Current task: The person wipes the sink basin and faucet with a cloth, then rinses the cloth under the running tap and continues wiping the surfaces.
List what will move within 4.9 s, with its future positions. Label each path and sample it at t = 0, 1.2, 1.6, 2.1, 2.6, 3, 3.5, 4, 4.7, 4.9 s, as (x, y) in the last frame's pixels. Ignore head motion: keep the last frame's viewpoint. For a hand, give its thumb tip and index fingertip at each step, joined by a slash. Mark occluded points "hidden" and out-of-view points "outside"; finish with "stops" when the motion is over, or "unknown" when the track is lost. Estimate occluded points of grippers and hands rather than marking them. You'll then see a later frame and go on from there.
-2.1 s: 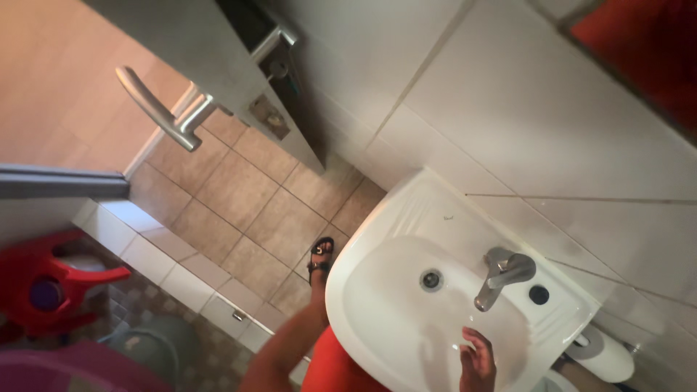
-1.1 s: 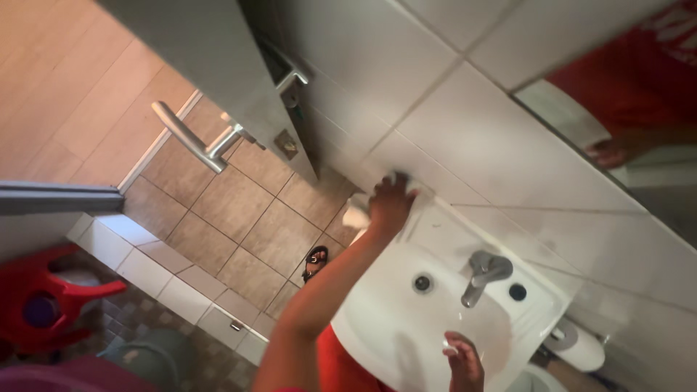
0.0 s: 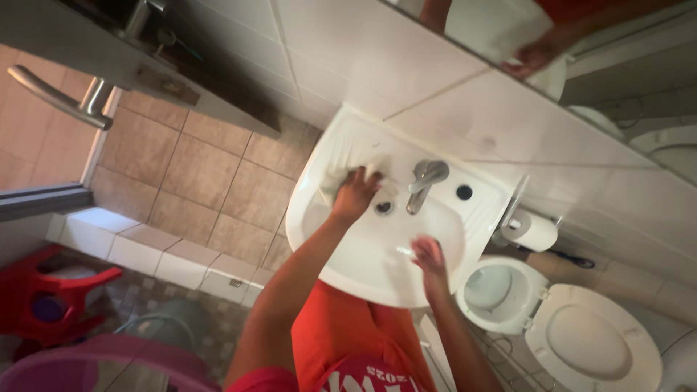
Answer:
white cleaning cloth: (346, 183) (314, 228) (316, 244) (332, 239) (325, 237) (391, 214) (316, 235) (394, 228) (416, 259) (384, 265)
left hand: (362, 181)/(364, 164) (309, 193)/(306, 174) (313, 206)/(297, 182) (319, 212)/(300, 181) (313, 212)/(297, 178) (313, 210)/(297, 175) stops
right hand: (416, 251)/(419, 235) (306, 234)/(313, 213) (326, 259)/(325, 237) (341, 239)/(347, 226) (338, 248)/(337, 230) (403, 216)/(414, 202) (321, 246)/(326, 224) (402, 226)/(408, 211) (410, 267)/(413, 251) (387, 274)/(388, 252)

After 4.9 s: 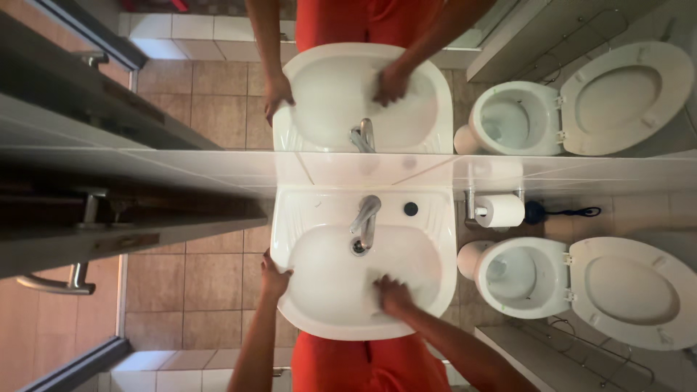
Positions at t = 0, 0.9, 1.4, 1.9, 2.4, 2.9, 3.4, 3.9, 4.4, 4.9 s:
white cleaning cloth: (377, 292) (395, 251) (369, 248) (299, 253) (291, 252) (327, 241) (379, 258) (363, 252) (358, 255) (371, 289)
right hand: (383, 299)/(376, 279) (390, 255)/(384, 244) (367, 253)/(362, 246) (301, 243)/(314, 222) (287, 262)/(299, 241) (333, 224)/(340, 220) (370, 270)/(366, 248) (364, 267)/(358, 240) (357, 267)/(354, 244) (370, 308)/(364, 281)

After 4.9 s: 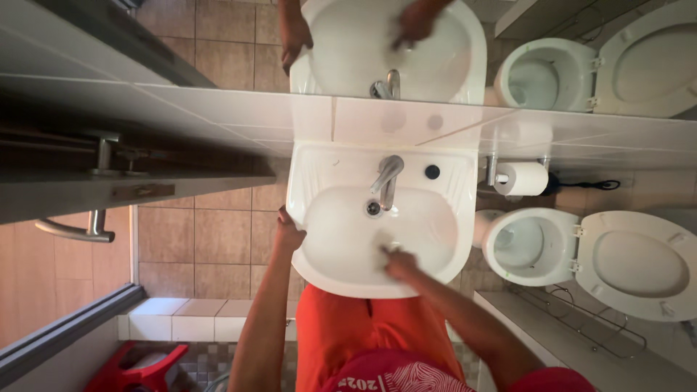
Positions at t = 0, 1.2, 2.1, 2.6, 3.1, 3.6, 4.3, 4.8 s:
white cleaning cloth: (387, 248) (355, 253) (356, 207) (413, 248) (395, 243) (399, 247) (406, 243) (382, 229)
left hand: (305, 229)/(281, 202) (305, 224)/(273, 198) (308, 250)/(280, 238) (328, 263)/(311, 244) (388, 238)/(389, 225) (418, 274)/(415, 243) (420, 271)/(417, 265) (397, 251)/(399, 240)
right hand: (385, 267)/(380, 240) (368, 268)/(362, 252) (358, 223)/(348, 205) (411, 264)/(404, 253) (389, 255)/(391, 229) (400, 233)/(397, 221) (407, 266)/(394, 233) (376, 240)/(376, 217)

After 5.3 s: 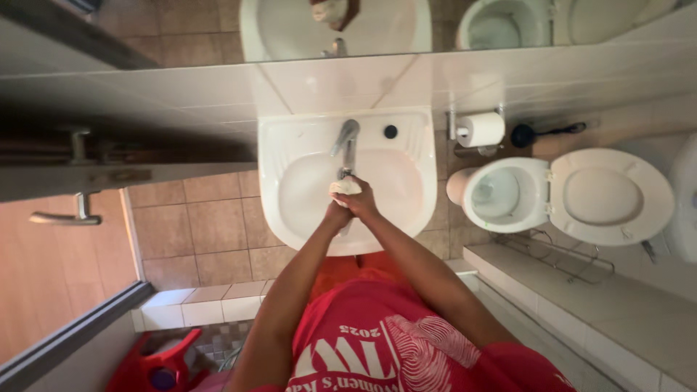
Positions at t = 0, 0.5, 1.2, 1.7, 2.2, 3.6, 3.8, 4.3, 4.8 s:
white cleaning cloth: (345, 192) (347, 182) (348, 195) (347, 193) (332, 182) (341, 194) (340, 188) (338, 192) (339, 185)
left hand: (360, 209)/(352, 192) (358, 201)/(350, 198) (353, 209)/(346, 208) (353, 218)/(340, 179) (341, 189)/(324, 189) (336, 182)/(344, 182) (333, 189)/(337, 186) (322, 178)/(329, 180) (318, 182)/(311, 172)
right hand: (333, 195)/(341, 181) (343, 178)/(351, 172) (352, 179)/(348, 181) (352, 189)/(354, 185) (330, 151)/(329, 136) (349, 172)/(351, 169) (348, 176)/(356, 165) (360, 178)/(366, 177) (354, 183)/(358, 175)

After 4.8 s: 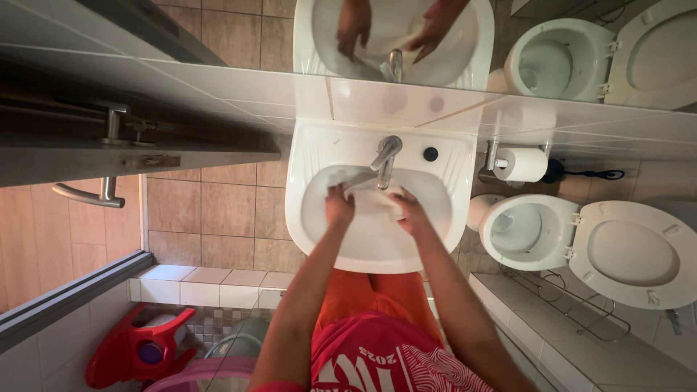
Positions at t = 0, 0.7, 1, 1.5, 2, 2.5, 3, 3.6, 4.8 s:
white cleaning cloth: (372, 198) (375, 213) (370, 219) (376, 206) (382, 193) (382, 205) (386, 213) (377, 207) (385, 214)
left hand: (352, 192)/(346, 181) (372, 194)/(377, 196) (380, 205)/(381, 213) (379, 223)/(371, 223) (362, 198)/(353, 199) (380, 196)/(378, 197) (365, 182)/(368, 188) (382, 190)/(385, 202) (385, 210)/(389, 214)
right hand: (389, 200)/(393, 190) (394, 199)/(380, 204) (372, 184)/(367, 185) (361, 185)/(362, 184) (402, 186)/(396, 181) (389, 206)/(387, 203) (392, 214)/(388, 212) (381, 188)/(387, 188) (381, 196)/(377, 194)

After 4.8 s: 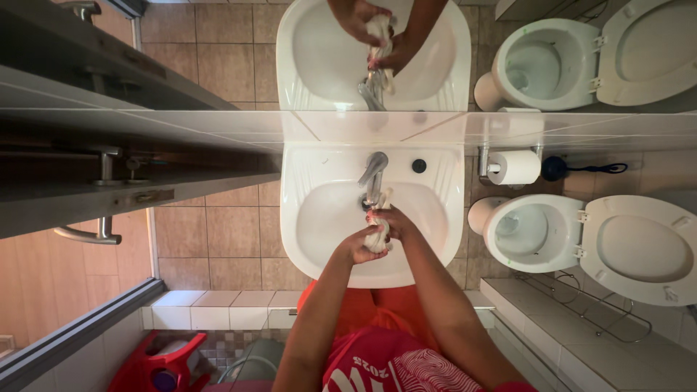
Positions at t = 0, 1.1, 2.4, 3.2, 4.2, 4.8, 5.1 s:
white cleaning cloth: (378, 229) (389, 226) (369, 208) (369, 207) (366, 202) (354, 212) (354, 206)
left hand: (378, 224)/(383, 227) (379, 243)/(376, 217) (356, 200)/(351, 206) (332, 197)/(336, 192) (344, 203)/(340, 204) (356, 201)/(361, 201) (342, 197)/(352, 192)
right hand: (372, 210)/(369, 209) (378, 211)/(379, 215) (387, 209)/(392, 213) (404, 208)/(409, 189) (397, 218)/(400, 203) (373, 259)/(363, 258) (385, 219)/(384, 200)

